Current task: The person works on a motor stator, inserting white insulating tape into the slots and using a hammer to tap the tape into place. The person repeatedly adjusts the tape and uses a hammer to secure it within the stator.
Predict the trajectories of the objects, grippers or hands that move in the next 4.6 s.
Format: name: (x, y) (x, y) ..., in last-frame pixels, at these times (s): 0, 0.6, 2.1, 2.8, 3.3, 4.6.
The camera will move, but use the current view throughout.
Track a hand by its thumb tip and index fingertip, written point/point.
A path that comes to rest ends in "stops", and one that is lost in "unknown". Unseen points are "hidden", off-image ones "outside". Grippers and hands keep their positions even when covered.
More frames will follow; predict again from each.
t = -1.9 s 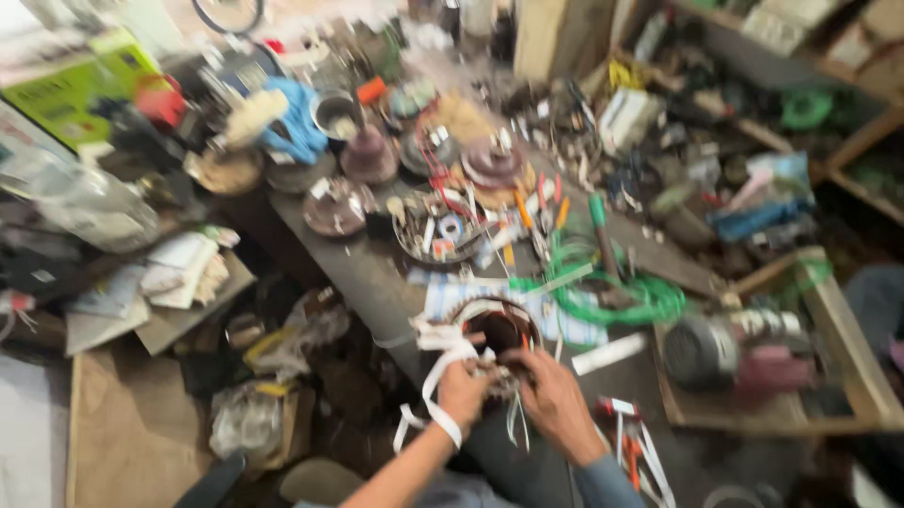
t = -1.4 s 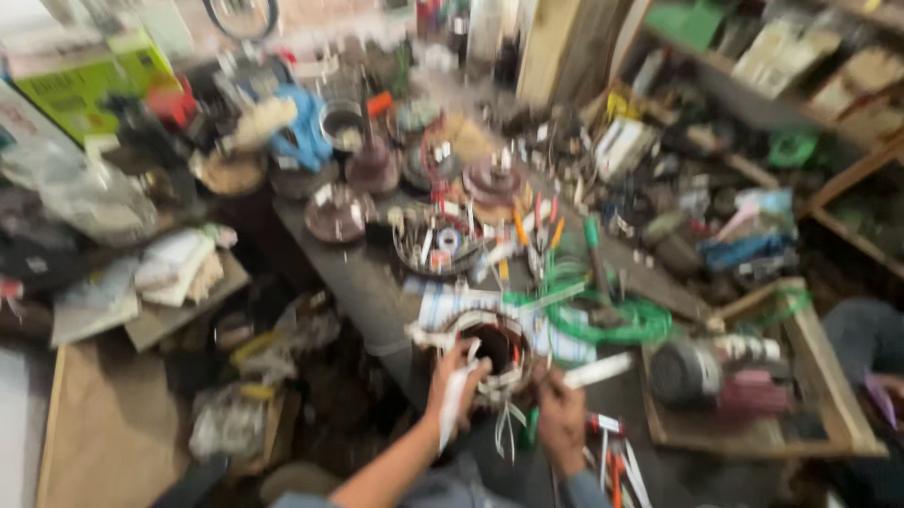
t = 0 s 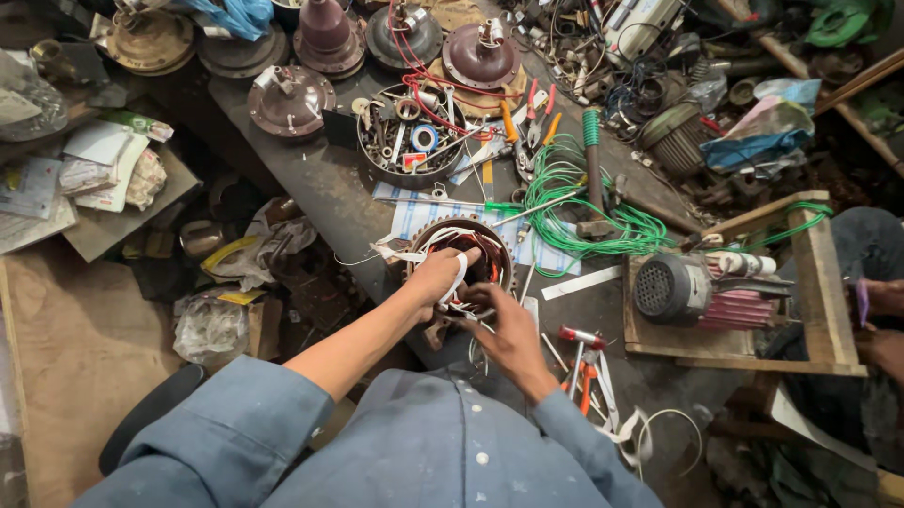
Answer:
white insulating tape strip: (458, 275) (467, 278) (474, 263) (474, 274) (485, 282) (464, 295)
left hand: (475, 250)/(475, 265) (482, 246)/(478, 268) (485, 252)/(487, 265) (484, 253)/(487, 263) (488, 260)/(490, 265) (455, 317)/(459, 249)
right hand: (467, 323)/(478, 291) (470, 316)/(482, 300) (459, 307)/(483, 263) (461, 303)/(482, 265) (458, 299)/(475, 270) (469, 301)/(486, 294)

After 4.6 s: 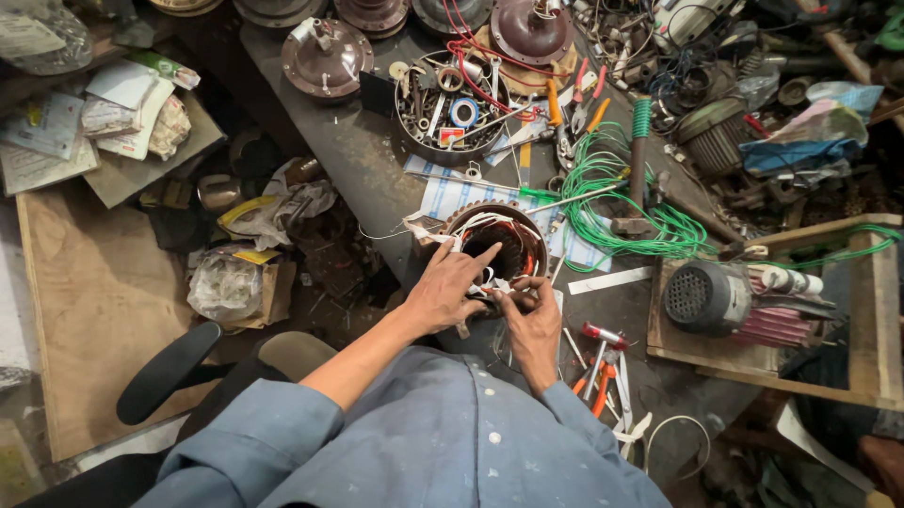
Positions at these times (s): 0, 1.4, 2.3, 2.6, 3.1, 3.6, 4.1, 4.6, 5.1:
white insulating tape strip: (494, 288) (508, 341) (497, 310) (503, 324) (568, 385) (510, 328) (501, 321) (504, 316) (510, 321)
left hand: (483, 310)/(495, 241) (480, 322)/(492, 262) (480, 318)/(494, 255) (481, 314)/(492, 252) (482, 317)/(493, 254) (484, 320)/(488, 255) stops
right hand: (499, 294)/(516, 289) (488, 277)/(497, 263) (505, 324)/(513, 316) (504, 336)/(509, 329) (687, 474)/(685, 467) (529, 347)/(539, 325) (506, 329)/(499, 335) (514, 323)/(509, 341) (521, 339)/(518, 355)

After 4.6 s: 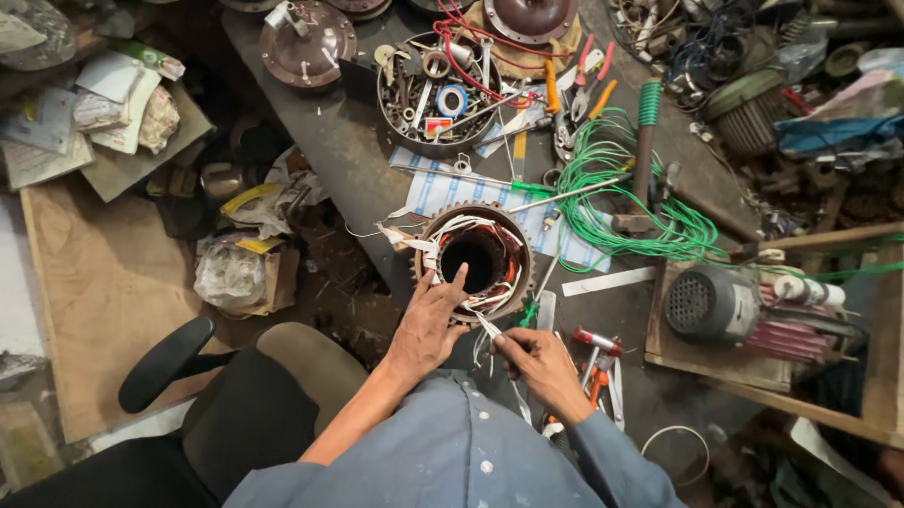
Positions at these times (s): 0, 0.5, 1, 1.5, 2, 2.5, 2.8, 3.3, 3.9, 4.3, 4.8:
white insulating tape strip: (490, 329) (497, 333) (498, 316) (509, 296) (504, 291) (498, 296) (499, 294) (484, 281) (506, 297) (479, 332) (477, 331)
left hand: (467, 331)/(464, 263) (467, 327)/(468, 262) (469, 329)/(462, 263) (470, 323)/(460, 262) (468, 305)/(486, 263) (462, 320)/(478, 297) (468, 313)/(482, 293) (476, 337)/(466, 290) (483, 313)/(488, 263) (475, 338)/(478, 302) (470, 342)/(468, 317)
right hand: (499, 337)/(494, 354) (508, 354)/(504, 368) (512, 315)/(506, 328) (501, 303)/(502, 293) (498, 302)/(507, 285) (497, 302)/(502, 288) (495, 301)/(499, 287) (479, 291)/(484, 275) (502, 304)/(511, 293) (580, 394)/(610, 379) (569, 408)/(600, 386)

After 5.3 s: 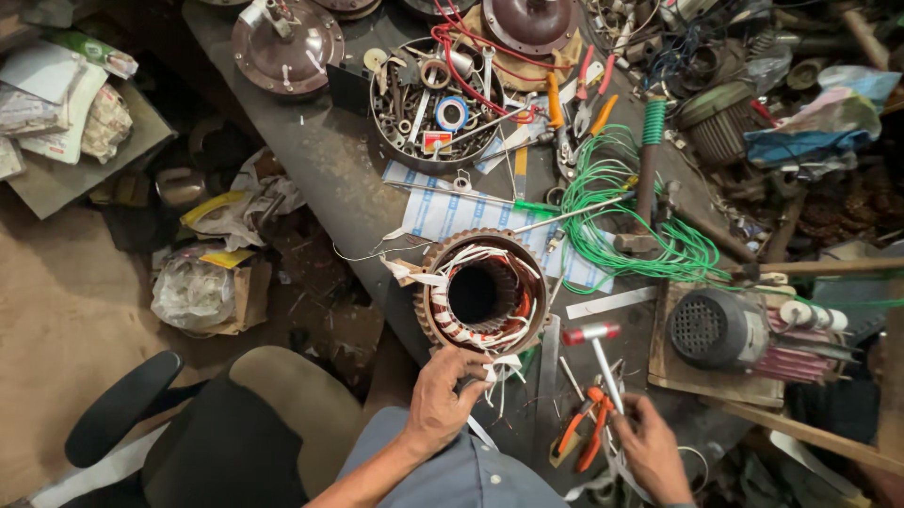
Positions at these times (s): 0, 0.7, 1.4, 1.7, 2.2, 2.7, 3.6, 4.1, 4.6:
red-headed mallet: (606, 374) (532, 260) (538, 252) (521, 275) (534, 282) (529, 297) (528, 312) (542, 312) (533, 327)
right hand: (615, 413)/(621, 398) (578, 373)/(552, 315) (569, 367)/(553, 308) (559, 370)/(552, 316) (574, 372)/(555, 310) (574, 373)/(555, 313) (557, 389)/(543, 334) (565, 391)/(553, 334) (571, 388)/(555, 329)

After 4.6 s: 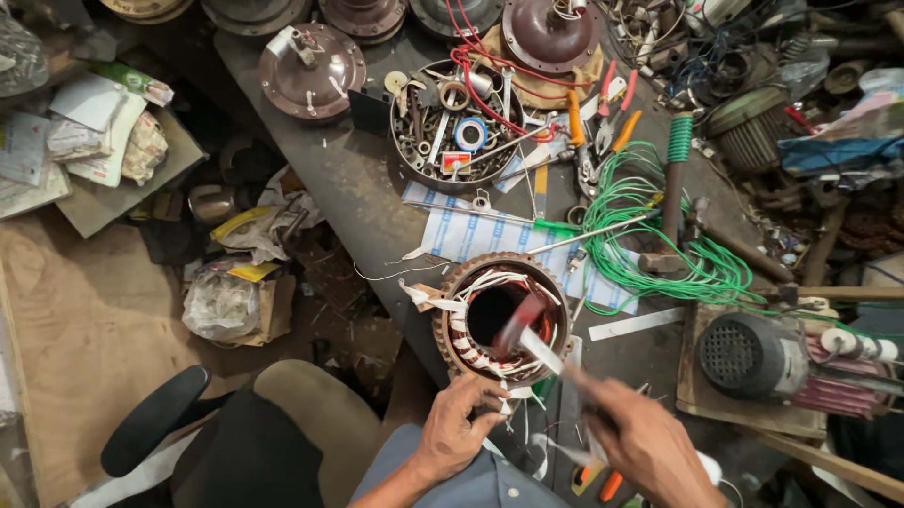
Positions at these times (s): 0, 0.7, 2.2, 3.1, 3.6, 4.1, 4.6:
white insulating tape strip: (507, 404) (511, 403) outside outside outside outside outside
red-headed mallet: (547, 357) (636, 409) (665, 401) stops
left hand: (501, 417)/(504, 393) (528, 380)/(547, 346) outside (504, 386)/(514, 324) (532, 339)/(574, 312) (521, 352)/(548, 306) (541, 363)/(576, 327)
right hand: (589, 415)/(572, 352) (627, 445)/(646, 417) (729, 233)/(732, 216) (566, 365)/(570, 360) (560, 345)/(568, 329) (602, 423)/(610, 413) (636, 465)/(626, 448)

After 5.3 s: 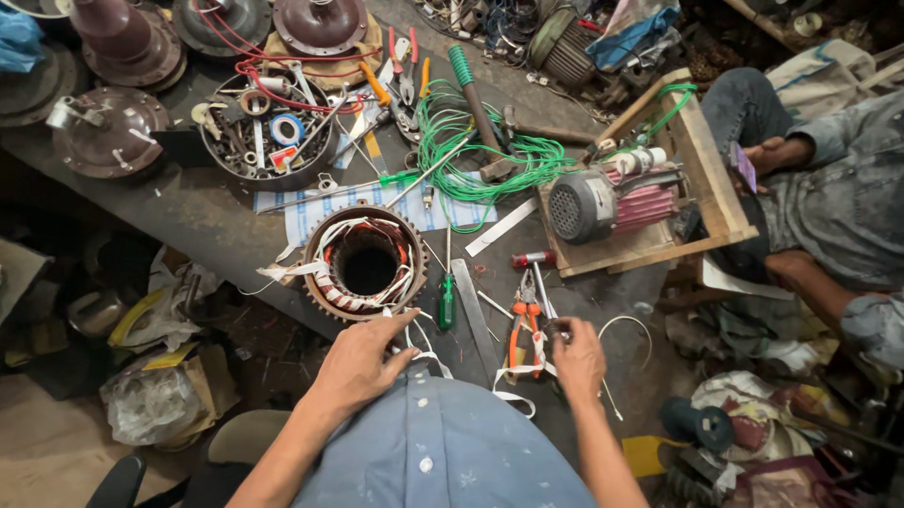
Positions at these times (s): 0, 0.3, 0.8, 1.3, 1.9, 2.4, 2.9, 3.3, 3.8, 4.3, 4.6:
white insulating tape strip: (449, 374) (459, 369) (464, 370) (469, 378) (469, 391) (353, 399) (301, 378) (280, 322) (279, 274) (303, 274) (304, 275)
thin wire lacing needle: hidden hidden hidden (594, 362) (524, 312) (443, 306) (412, 337) (387, 317) (376, 287) hidden hidden
left hand: (416, 356)/(416, 310) (402, 328)/(399, 302) (397, 323)/(399, 308) (402, 325)/(404, 310) (427, 335)/(415, 316) (413, 342)/(402, 347) (402, 349)/(394, 356) (401, 342)/(400, 352) (394, 337)/(398, 342) stops
right hand: (556, 336)/(557, 327) (570, 325)/(572, 314) (564, 329)/(562, 317) (603, 351)/(595, 344) (536, 318)/(529, 309) (452, 311)/(443, 303) (437, 337)/(424, 325) (410, 318)/(399, 309) (391, 272)/(376, 270) (389, 277)/(378, 275) (385, 279)/(381, 281)

